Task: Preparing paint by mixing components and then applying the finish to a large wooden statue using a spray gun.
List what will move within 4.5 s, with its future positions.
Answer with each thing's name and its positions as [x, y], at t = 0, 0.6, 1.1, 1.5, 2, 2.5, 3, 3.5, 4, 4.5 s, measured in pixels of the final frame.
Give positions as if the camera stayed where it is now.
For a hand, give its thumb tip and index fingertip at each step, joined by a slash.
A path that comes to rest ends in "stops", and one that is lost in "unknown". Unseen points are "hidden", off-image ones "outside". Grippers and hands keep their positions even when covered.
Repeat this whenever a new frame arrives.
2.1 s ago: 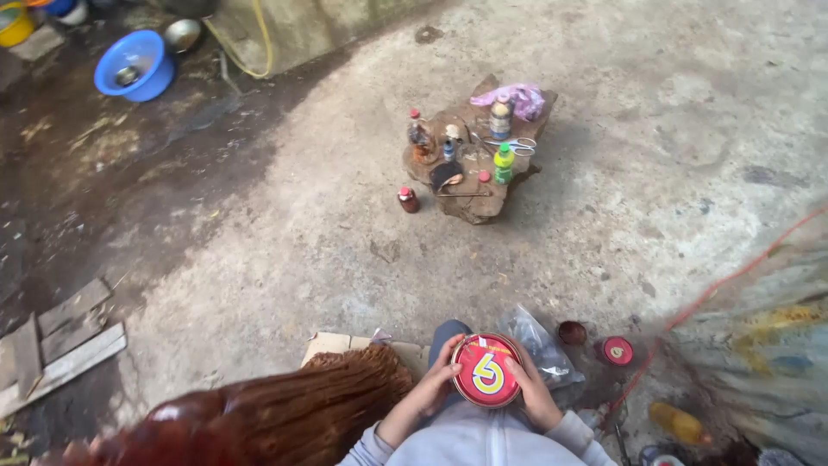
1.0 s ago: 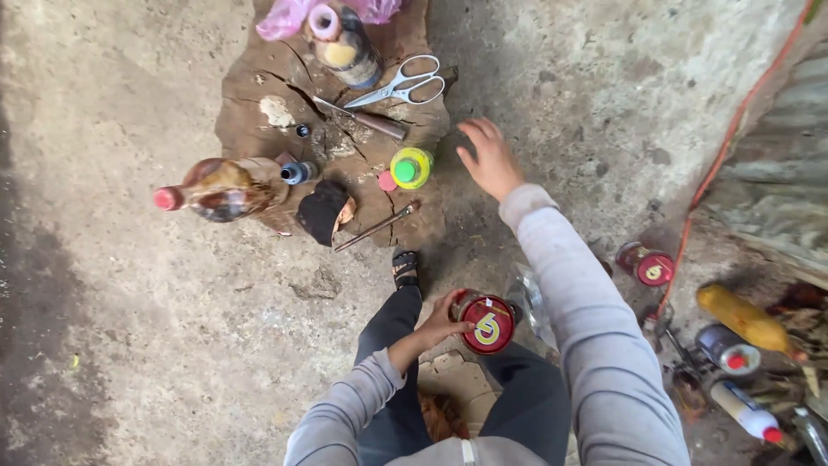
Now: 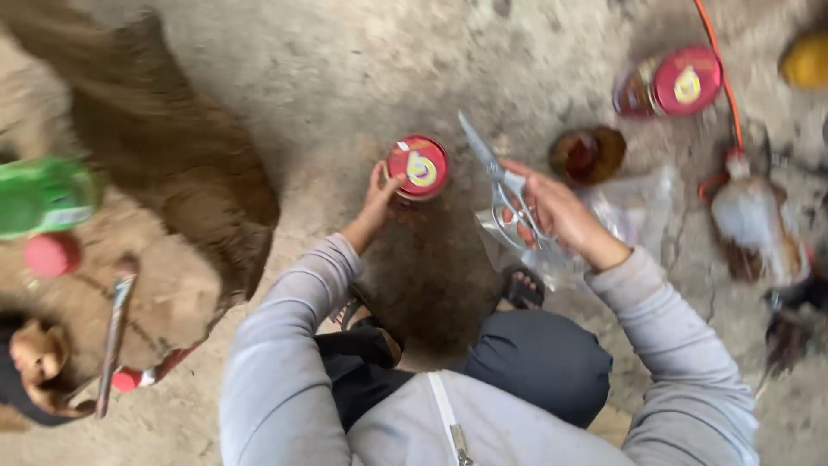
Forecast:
red metal paint can: [415, 173] [435, 178] [436, 178] [438, 180] [433, 171] [433, 171] [432, 178] [504, 204] [667, 197] [709, 175]
round red can lid: [418, 167] [427, 176] [423, 177] [424, 179] [375, 169] [372, 162] stops
silver scissors: [502, 185] [510, 238] [513, 232] [501, 237] [499, 225] [506, 220] [517, 225] [605, 235] stops
left hand: [407, 170]/[382, 161] [442, 207]/[443, 138] [430, 215]/[456, 152] [430, 218]/[451, 158] [418, 196]/[368, 143] [376, 197]/[349, 163] [418, 195]/[401, 182] [467, 215]/[460, 200] [564, 229]/[527, 186] [526, 225]/[497, 193]
right hand: [537, 177]/[511, 159] [529, 229]/[504, 220] [515, 221]/[496, 219] [506, 226]/[493, 226] [498, 225]/[490, 218] [501, 245]/[498, 229] [498, 244]/[490, 231] [524, 223]/[540, 181] [693, 215]/[724, 170] [696, 188]/[791, 170]

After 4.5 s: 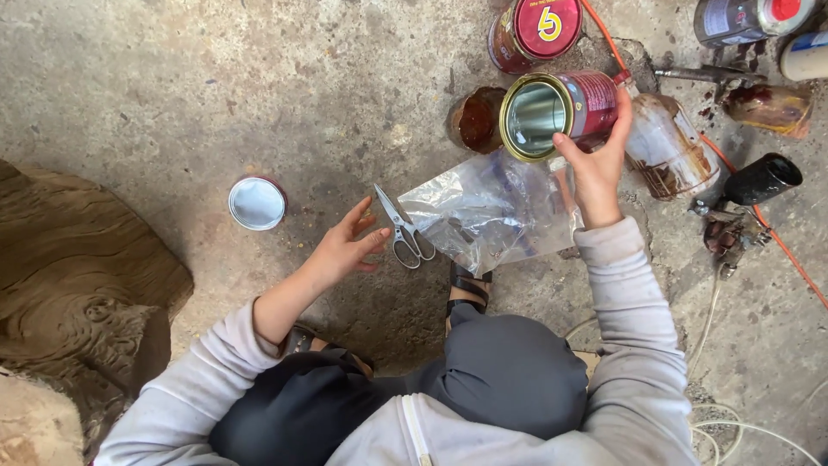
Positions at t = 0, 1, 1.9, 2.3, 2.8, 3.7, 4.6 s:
red metal paint can: [559, 113] [562, 102] [567, 94] [568, 94] [566, 99] [559, 101] [551, 116]
right hand: [551, 129]/[628, 82] [547, 132]/[626, 77] [554, 128]/[635, 71] [571, 123]/[644, 70] [550, 133]/[632, 75] [580, 123]/[626, 84] [563, 126]/[614, 103]

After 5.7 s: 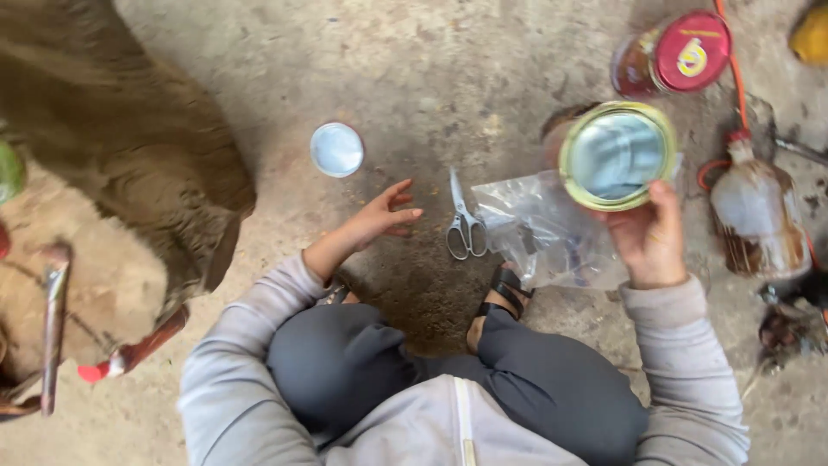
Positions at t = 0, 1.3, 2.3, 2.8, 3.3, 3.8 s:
red metal paint can: [617, 158] [215, 111] [215, 111] [215, 111] [215, 111] [183, 119]
round red can lid: [336, 149] [325, 172] [350, 202] [235, 113] [246, 105] [193, 107]
left hand: [417, 212]/[410, 181] [337, 256]/[332, 245] [338, 237]/[342, 220] [341, 241]/[349, 227] [338, 251]/[347, 239] [119, 364]/[124, 353]
right hand: [653, 185]/[633, 160] [333, 156]/[331, 146] [337, 185]/[346, 186] [235, 129]/[218, 121] [263, 154]/[228, 122] [201, 132]/[167, 96]

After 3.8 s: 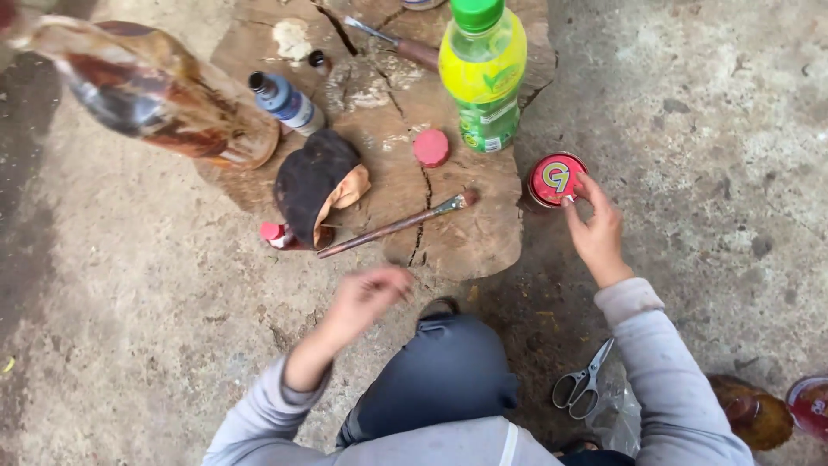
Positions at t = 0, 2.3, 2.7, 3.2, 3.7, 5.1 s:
red metal paint can: [554, 183] [586, 178] stops
round red can lid: [558, 179] [596, 174] stops
large brown-stained clear plastic bottle: [155, 93] hidden [754, 378] [709, 369] [687, 343] [662, 305]
red bottle cap: [6, 13] hidden outside [799, 446] [766, 435] [747, 447]
right hand: [564, 203]/[578, 174] outside outside outside/[801, 461] [746, 434]/[792, 430] [735, 450]/[765, 452]

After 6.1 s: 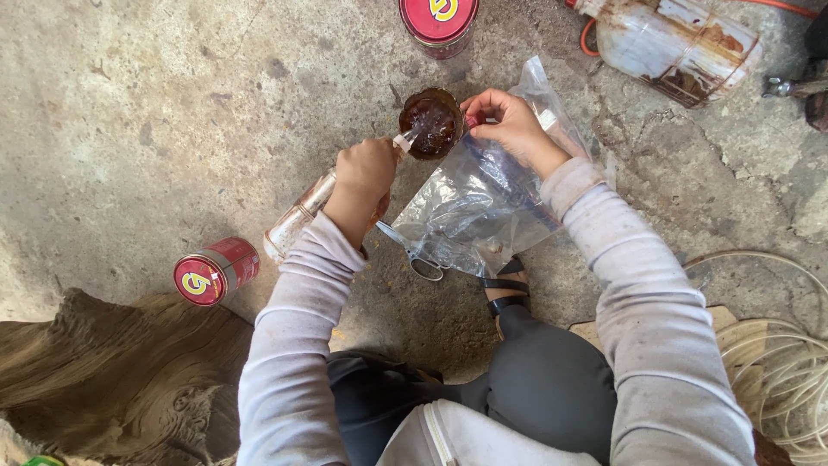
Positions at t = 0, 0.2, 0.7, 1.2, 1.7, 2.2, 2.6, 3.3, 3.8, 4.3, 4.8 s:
large brown-stained clear plastic bottle: [330, 203] [330, 202] [324, 207] [322, 208] [323, 208] [322, 209] [323, 210] [336, 195] [323, 161] [316, 191] [316, 206]
red bottle cap: [472, 120] [473, 121] [466, 130] [462, 134] [460, 135] [460, 137] [463, 135] [463, 134] [423, 112] [313, 184] [272, 186]
left hand: [394, 153]/[386, 158] [395, 152]/[387, 157] [394, 152]/[386, 157] [394, 151]/[386, 156] [393, 152]/[387, 158] [393, 153]/[387, 158] [393, 150]/[387, 157] [393, 142]/[384, 148] [316, 166]/[320, 183] [328, 201]/[321, 192] [287, 203]/[300, 206]
right hand: [468, 136]/[467, 112] [468, 136]/[468, 111] [467, 145]/[460, 121] [463, 148]/[455, 125] [462, 148]/[453, 127] [463, 150]/[454, 129] [464, 149]/[455, 128] [465, 148]/[458, 127] [430, 131]/[426, 97] [334, 197]/[328, 166] [306, 191]/[344, 168]

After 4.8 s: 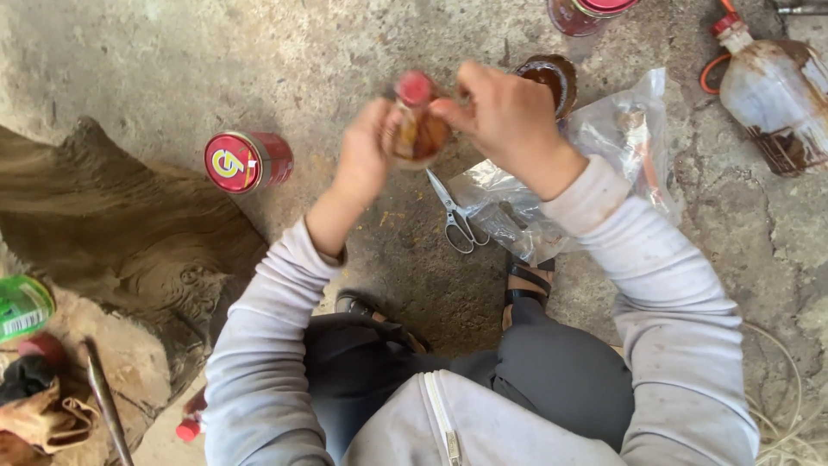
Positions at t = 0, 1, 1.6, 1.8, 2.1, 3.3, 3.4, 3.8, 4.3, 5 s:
large brown-stained clear plastic bottle: [414, 129] [336, 102] stops
red bottle cap: [414, 88] [290, 93] stops
green and yellow plastic bottle: [25, 308] [25, 308] [236, 219] [439, 198] [448, 216] [424, 202] [426, 198] [435, 188] [435, 176] [425, 174]
green bottle cap: hidden outside [36, 259] [479, 186] [519, 211] [516, 179] [515, 170] [523, 159] [605, 121] [567, 133]
left hand: [396, 113]/[401, 123] [15, 409]/outside [250, 269]/[176, 231] [434, 254]/[418, 177] [448, 257]/[453, 194] [446, 245]/[462, 194] [455, 239]/[460, 182] [463, 225]/[466, 170] [465, 199]/[476, 155] [471, 200]/[455, 162]
right hand: [437, 109]/[475, 103] [454, 140]/[445, 122] [487, 156]/[475, 137] [500, 206]/[484, 164] [500, 199]/[509, 206] [512, 196]/[507, 151] [516, 177]/[510, 153] [521, 167]/[517, 144] [582, 136]/[597, 108] [551, 138]/[565, 105]

